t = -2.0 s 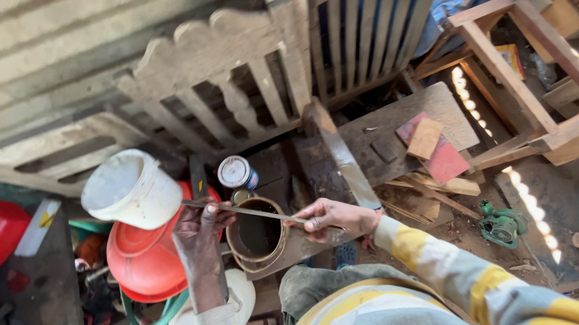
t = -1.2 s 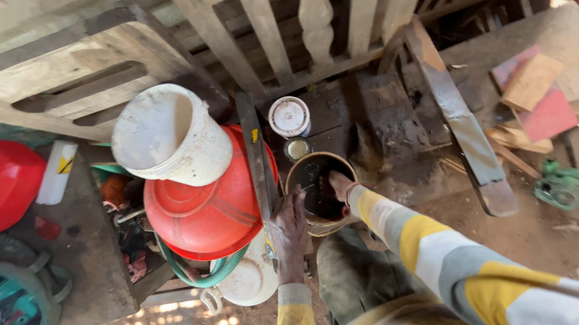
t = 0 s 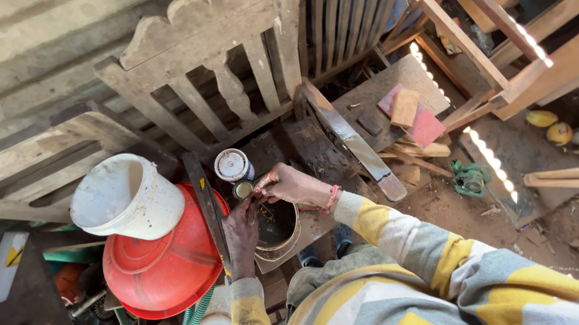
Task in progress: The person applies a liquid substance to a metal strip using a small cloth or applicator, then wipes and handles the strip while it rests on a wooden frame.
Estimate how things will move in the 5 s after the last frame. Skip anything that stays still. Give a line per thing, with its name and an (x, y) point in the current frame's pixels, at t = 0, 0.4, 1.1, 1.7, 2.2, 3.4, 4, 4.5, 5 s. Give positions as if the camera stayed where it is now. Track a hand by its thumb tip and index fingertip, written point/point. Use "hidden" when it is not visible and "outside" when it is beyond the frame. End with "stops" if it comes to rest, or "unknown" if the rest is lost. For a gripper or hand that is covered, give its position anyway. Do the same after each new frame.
thin metal blade strip with yellow markings: (263, 209) (280, 187) (382, 145) (385, 142) (388, 135) (387, 149) (388, 153) (375, 173) (383, 167)
left hand: (256, 202)/(253, 191) (266, 173)/(265, 168) (388, 111)/(383, 110) (396, 114)/(390, 110) (364, 93)/(361, 95) (344, 111)/(344, 108) (355, 126)/(356, 127) (347, 150)/(345, 155) (355, 143)/(361, 135)
right hand: (261, 192)/(254, 195) (303, 172)/(291, 172) (383, 156)/(377, 152) (379, 150)/(376, 147) (396, 162)/(388, 145) (412, 166)/(396, 162) (407, 171)/(400, 153) (390, 185)/(383, 163) (390, 181)/(381, 161)

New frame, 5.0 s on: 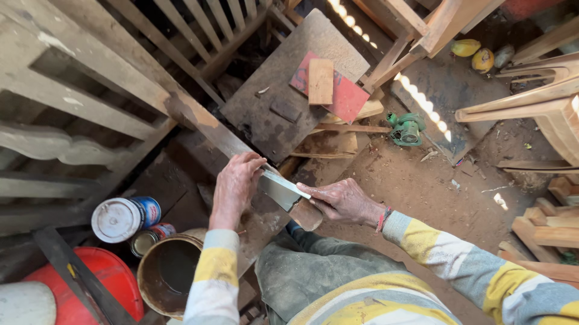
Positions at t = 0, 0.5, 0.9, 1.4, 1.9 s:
thin metal blade strip with yellow markings: (300, 191) (299, 191) (297, 190) (296, 188) (317, 207)
left hand: (260, 170)/(264, 158) (259, 169)/(260, 163) (262, 170)/(261, 164) (260, 169)/(259, 163) (275, 190)/(283, 180)
right hand: (313, 204)/(296, 185) (312, 202)/(293, 183) (312, 202)/(293, 182) (313, 201)/(293, 182) (345, 225)/(320, 202)

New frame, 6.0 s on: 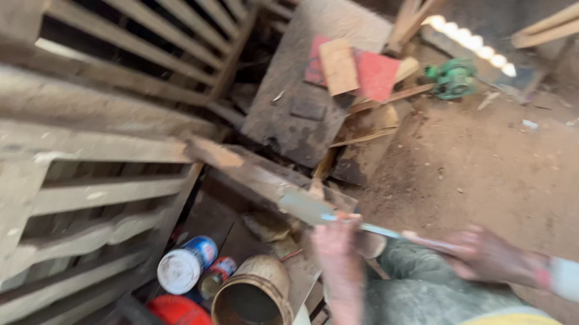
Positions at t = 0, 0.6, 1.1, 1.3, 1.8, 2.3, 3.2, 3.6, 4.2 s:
thin metal blade strip with yellow markings: (389, 233) (357, 170) (353, 188) (349, 201) (364, 204) (363, 217) (358, 204) (354, 201) (354, 198)
left hand: (340, 222)/(347, 212) (286, 203)/(276, 197) (298, 200)/(283, 198) (302, 199)/(278, 196) (292, 201)/(278, 193) (289, 206)/(284, 198) (289, 197)/(282, 182) (307, 194)/(305, 182) (306, 190)/(304, 181)
right hand: (434, 251)/(398, 226) (369, 183)/(355, 164) (373, 200)/(354, 181) (368, 209)/(350, 193) (375, 205)/(351, 201) (389, 214)/(356, 220) (378, 211)/(348, 194) (380, 207)/(344, 195) (373, 207)/(344, 193)

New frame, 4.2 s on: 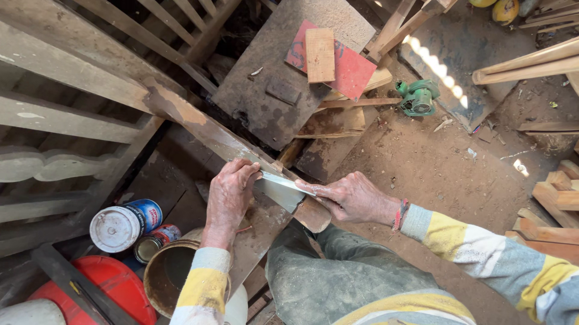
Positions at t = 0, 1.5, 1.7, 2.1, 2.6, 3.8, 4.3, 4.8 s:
thin metal blade strip with yellow markings: (303, 190) (302, 190) (302, 193) (326, 202) (342, 226) (315, 196) (337, 229) (342, 231)
left hand: (258, 175)/(258, 166) (247, 187)/(255, 169) (250, 180)/(256, 168) (286, 183)/(285, 172) (287, 210)/(294, 196) (266, 171)/(268, 177) (295, 210)/(299, 200) (309, 216)/(309, 203)
right hand: (319, 201)/(295, 183) (316, 200)/(293, 183) (316, 203)/(292, 184) (359, 221)/(330, 194) (373, 244)/(345, 222) (350, 221)/(332, 199) (368, 256)/(343, 227) (385, 263)/(360, 236)

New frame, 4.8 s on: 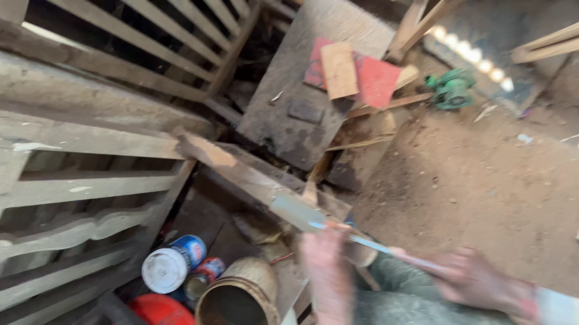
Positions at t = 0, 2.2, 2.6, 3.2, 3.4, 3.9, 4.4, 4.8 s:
thin metal blade strip with yellow markings: (380, 248) (301, 210) (298, 194) (317, 189) (355, 180) (389, 205) (382, 213) (377, 225)
left hand: (343, 237)/(341, 223) (244, 191)/(262, 198) (259, 174)/(270, 175) (279, 169)/(283, 157) (250, 175)/(219, 156) (357, 226)/(302, 212) (354, 223)/(304, 206) (350, 225)/(305, 203)
right hand: (433, 278)/(400, 252) (333, 238)/(305, 210) (333, 216)/(304, 194) (345, 210)/(322, 186) (387, 204)/(371, 179) (412, 221)/(385, 195) (406, 217)/(373, 208) (403, 226)/(369, 220)

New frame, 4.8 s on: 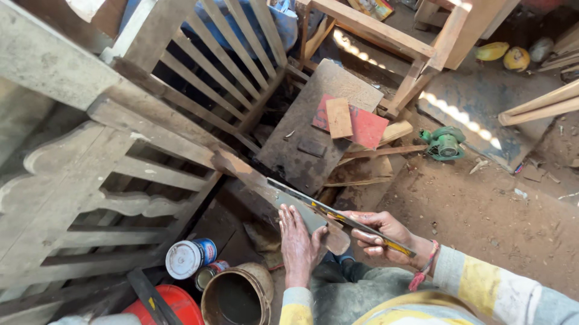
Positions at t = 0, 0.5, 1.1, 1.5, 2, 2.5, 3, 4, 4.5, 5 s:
thin metal blade strip with yellow markings: (340, 218) (319, 237) (265, 274) outside outside hidden hidden (258, 264) (274, 262) (273, 237)
left hand: (325, 227)/(290, 206) (264, 222)/(272, 210) (208, 276)/(209, 252) outside outside outside outside (198, 273)/(201, 260) (227, 256)/(224, 245) (191, 248)/(200, 236)
right hand: (359, 218)/(335, 215) (345, 240)/(317, 237) (287, 284)/(264, 268) (225, 322)/(205, 312) (231, 301)/(237, 300) outside outside (274, 262)/(266, 249) (286, 263)/(289, 250) (322, 238)/(319, 234)

